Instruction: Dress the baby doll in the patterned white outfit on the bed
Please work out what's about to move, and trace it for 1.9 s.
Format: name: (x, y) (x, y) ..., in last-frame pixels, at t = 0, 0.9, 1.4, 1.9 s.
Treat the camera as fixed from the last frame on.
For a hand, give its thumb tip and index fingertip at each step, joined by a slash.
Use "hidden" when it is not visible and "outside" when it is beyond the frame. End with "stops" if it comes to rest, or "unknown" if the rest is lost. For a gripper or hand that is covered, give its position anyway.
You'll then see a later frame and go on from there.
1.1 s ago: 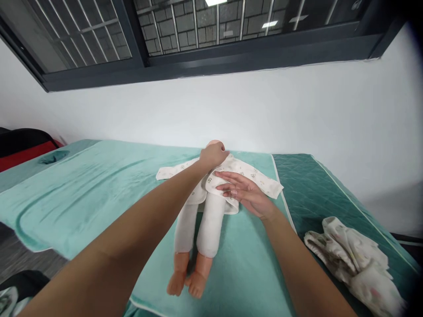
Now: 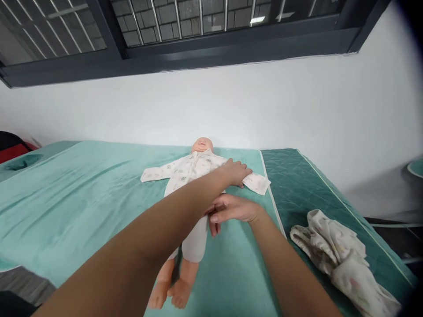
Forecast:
patterned white baby shirt: (196, 171) (198, 173) (198, 181) (195, 181)
left hand: (244, 184)/(247, 174) (236, 170)/(225, 165) (188, 158)/(190, 156) (171, 215)/(174, 201)
right hand: (212, 222)/(195, 215) (215, 223)/(193, 212) (221, 184)/(220, 178) (220, 216)/(223, 208)

